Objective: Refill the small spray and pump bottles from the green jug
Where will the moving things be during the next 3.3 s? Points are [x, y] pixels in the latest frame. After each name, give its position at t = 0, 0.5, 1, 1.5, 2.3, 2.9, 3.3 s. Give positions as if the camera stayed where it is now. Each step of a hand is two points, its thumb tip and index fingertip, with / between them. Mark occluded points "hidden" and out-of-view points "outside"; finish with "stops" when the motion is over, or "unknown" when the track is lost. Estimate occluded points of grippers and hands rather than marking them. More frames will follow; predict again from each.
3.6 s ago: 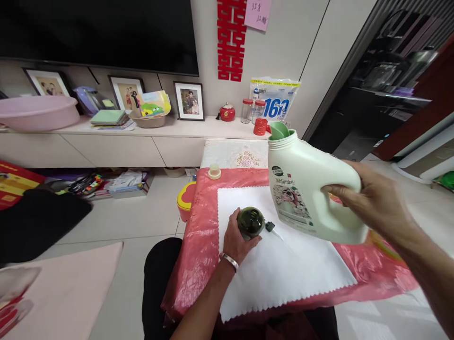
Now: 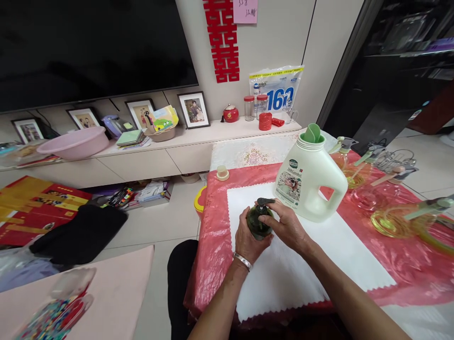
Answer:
right hand: [260, 215]/[256, 207] [257, 218]/[257, 206] [261, 215]/[262, 193] [263, 214]/[264, 191] [262, 217]/[263, 190] [258, 219]/[258, 203] [257, 218]/[261, 192]

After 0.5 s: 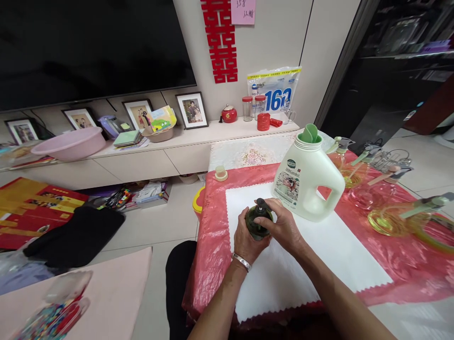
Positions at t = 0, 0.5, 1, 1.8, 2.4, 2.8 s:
right hand: [255, 218]/[255, 206] [259, 216]/[260, 193] [262, 215]/[262, 191] [261, 217]/[261, 190] [257, 219]/[256, 203] [256, 218]/[260, 193]

